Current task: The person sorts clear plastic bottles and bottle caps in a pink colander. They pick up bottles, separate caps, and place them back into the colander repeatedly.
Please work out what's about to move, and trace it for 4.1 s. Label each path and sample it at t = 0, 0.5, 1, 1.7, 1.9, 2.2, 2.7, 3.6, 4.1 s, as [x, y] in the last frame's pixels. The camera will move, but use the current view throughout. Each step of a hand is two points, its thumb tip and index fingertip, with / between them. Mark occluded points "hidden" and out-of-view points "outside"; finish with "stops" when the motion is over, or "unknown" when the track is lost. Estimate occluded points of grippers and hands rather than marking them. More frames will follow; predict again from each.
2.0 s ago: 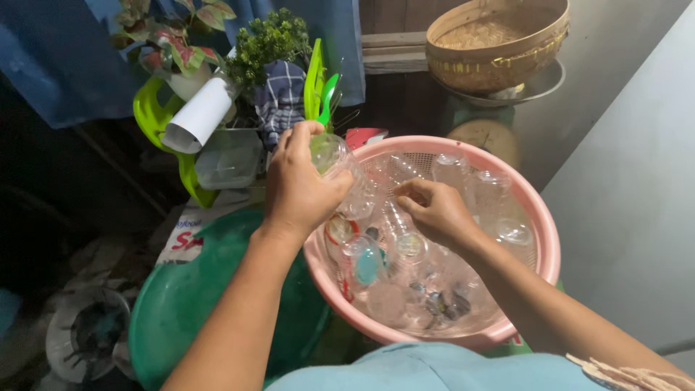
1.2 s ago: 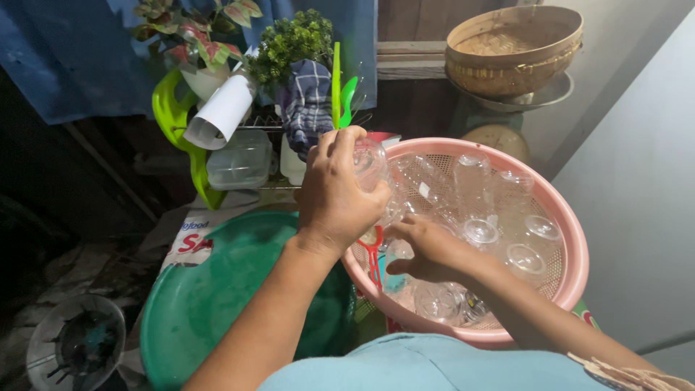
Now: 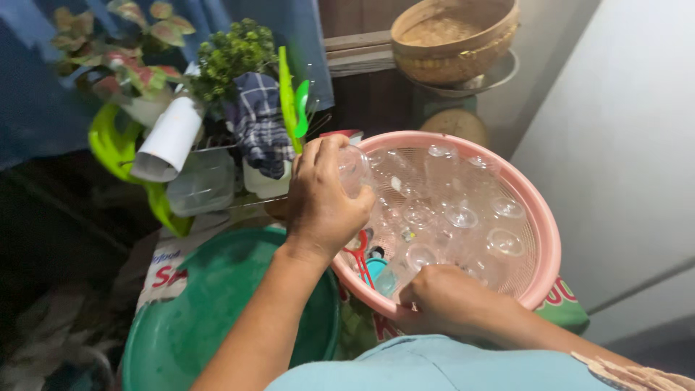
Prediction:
small red strainer: [357, 250] [357, 250] [357, 250] [357, 250] [357, 250] [415, 300] [418, 302] [401, 259] [387, 211]
wide clear plastic bottle: [352, 174] [368, 175] [393, 186] [418, 205] [434, 211] [433, 223] [436, 223] [443, 230] [421, 254]
left hand: [360, 185]/[346, 140] [372, 186]/[361, 142] [393, 200]/[391, 155] [431, 227]/[418, 176] [400, 226]/[391, 215] [398, 320]/[393, 312] [404, 329]/[403, 324] [401, 271]/[398, 264] [398, 226]/[386, 215]
right hand: [403, 317]/[413, 317] [467, 343]/[455, 329] [518, 331]/[498, 323] [405, 242]/[412, 169] [408, 242]/[433, 176] [408, 254]/[428, 186] [410, 252]/[432, 187] [420, 255]/[446, 197] [407, 279]/[422, 221]

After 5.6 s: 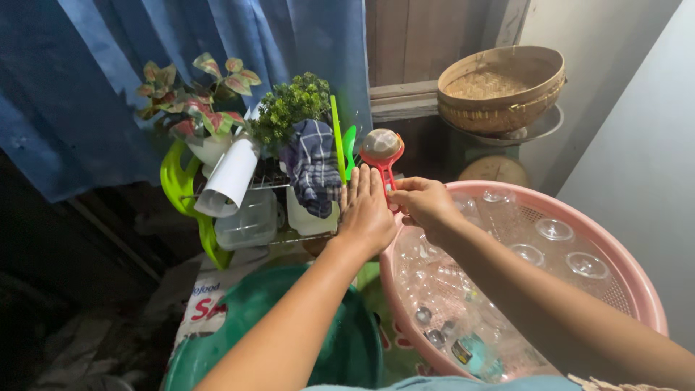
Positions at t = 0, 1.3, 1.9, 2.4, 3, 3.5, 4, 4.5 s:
small red strainer: [383, 159] [362, 144] [359, 146] stops
wide clear plastic bottle: [489, 329] [489, 329] [489, 329] [489, 329] [489, 329] [499, 323] [481, 339] [481, 344]
left hand: [394, 207]/[370, 167] [382, 197]/[355, 154] [382, 197]/[358, 156] [407, 189]/[385, 154] [485, 269]/[487, 232] [512, 334]/[503, 310] [497, 343]/[478, 323] [493, 368]/[474, 335]
right hand: [390, 195]/[389, 191] [368, 172]/[374, 168] [362, 175]/[367, 171] [402, 174]/[397, 168] [522, 251]/[509, 241] [529, 318]/[527, 299] outside/[524, 331] [521, 383]/[512, 336]

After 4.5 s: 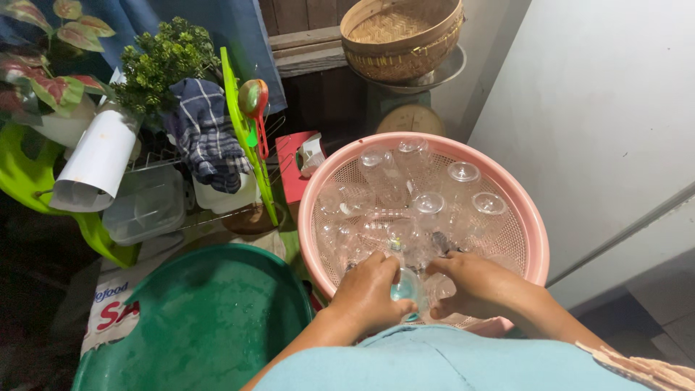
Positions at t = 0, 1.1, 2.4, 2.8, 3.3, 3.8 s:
wide clear plastic bottle: [445, 291] [458, 304] stops
small clear plastic bottle: hidden hidden hidden [365, 219] [354, 207] [345, 196]
small clear plastic bottle: [342, 209] [342, 209] [342, 209] [348, 219] [339, 229] [339, 236]
small clear plastic bottle: [429, 205] [414, 206] [440, 242] [444, 260] hidden hidden
left hand: [412, 309]/[394, 283] [421, 292]/[403, 278] [427, 267]/[418, 245] [345, 205]/[346, 200] [339, 221]/[326, 208] [333, 221]/[333, 210]
right hand: [438, 316]/[430, 275] [408, 270]/[385, 234] [453, 258]/[443, 242] [395, 231]/[387, 205] [352, 220]/[322, 190] [346, 214]/[328, 196]

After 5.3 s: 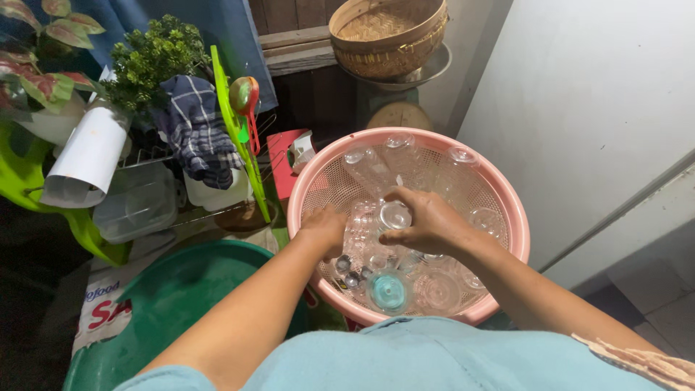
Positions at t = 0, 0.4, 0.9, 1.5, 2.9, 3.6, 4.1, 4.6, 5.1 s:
small clear plastic bottle: [394, 218] [395, 219] [391, 230] [390, 235] [373, 257] [348, 241] stops
small clear plastic bottle: [354, 234] [357, 230] [359, 232] [362, 230] [362, 215] [362, 215] [361, 214] [361, 211] [361, 202]
left hand: [327, 256]/[339, 226] [339, 253]/[349, 211] [340, 249]/[344, 217] [349, 255]/[351, 218] [350, 272]/[348, 211] [326, 217]/[326, 207] [355, 228]/[354, 231] [348, 221]/[338, 216] [365, 213]/[341, 194]
right hand: [382, 243]/[386, 200] [384, 243]/[390, 201] [382, 255]/[385, 211] [377, 260]/[382, 215] [366, 266]/[357, 235] [360, 282]/[353, 259] [368, 258]/[362, 241] [379, 236]/[375, 222] [383, 233]/[381, 221]

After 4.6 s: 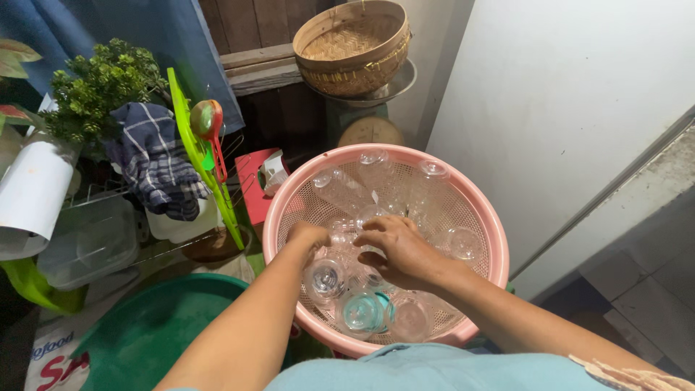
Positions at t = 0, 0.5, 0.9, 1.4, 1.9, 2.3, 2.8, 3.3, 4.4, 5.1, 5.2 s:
small clear plastic bottle: [342, 231] [341, 223] [350, 219] [345, 212] [334, 224] [326, 238] [316, 262] hidden hidden hidden hidden
small clear plastic bottle: [341, 192] [341, 192] [341, 192] [341, 192] [341, 192] [341, 192] [341, 192] [341, 192] [365, 214] [399, 210] [402, 206]
left hand: [329, 242]/[319, 238] [346, 234]/[321, 216] [366, 241]/[340, 207] [353, 233]/[333, 194] [341, 241]/[324, 199] [331, 249]/[322, 216] [327, 255]/[305, 232] [345, 193]/[322, 154] [360, 229]/[325, 189] [383, 226]/[350, 186] [384, 226]/[351, 186]
right hand: [362, 261]/[357, 246] [365, 257]/[363, 244] [364, 262]/[363, 248] [367, 267]/[365, 250] [363, 259]/[361, 240] [362, 249]/[361, 228] [371, 232]/[370, 214] [435, 189]/[418, 169] [369, 245]/[374, 226] [384, 226]/[389, 188] [383, 220]/[388, 182]

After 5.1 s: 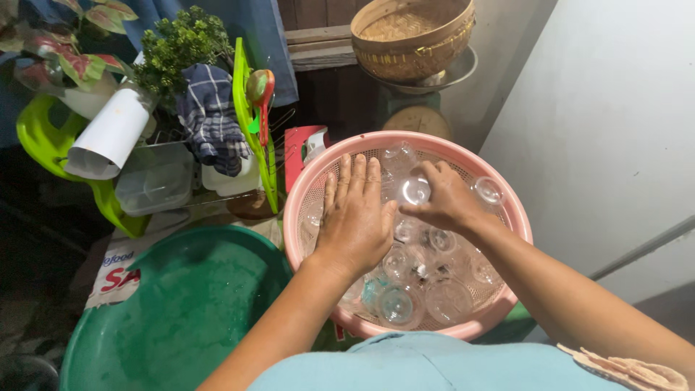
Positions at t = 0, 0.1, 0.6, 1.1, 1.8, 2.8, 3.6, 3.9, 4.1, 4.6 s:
small clear plastic bottle: [414, 192] [417, 188] [406, 204] [401, 214] [400, 214] hidden [403, 209] [403, 209] [403, 209] hidden
left hand: [394, 205]/[370, 162] [395, 206]/[371, 162] [393, 206]/[370, 162] [390, 208]/[365, 163] [390, 210]/[367, 167] [349, 194]/[322, 161] [374, 215]/[350, 166] [393, 226]/[370, 174] [405, 214]/[378, 164] [475, 234]/[455, 194]
right hand: [403, 209]/[415, 173] [402, 203]/[415, 167] [393, 213]/[404, 188] [391, 228]/[399, 196] [391, 229]/[397, 198] [345, 182]/[351, 134] [484, 208]/[505, 182] [505, 203]/[523, 175] [526, 199]/[536, 169] [558, 177]/[551, 145]

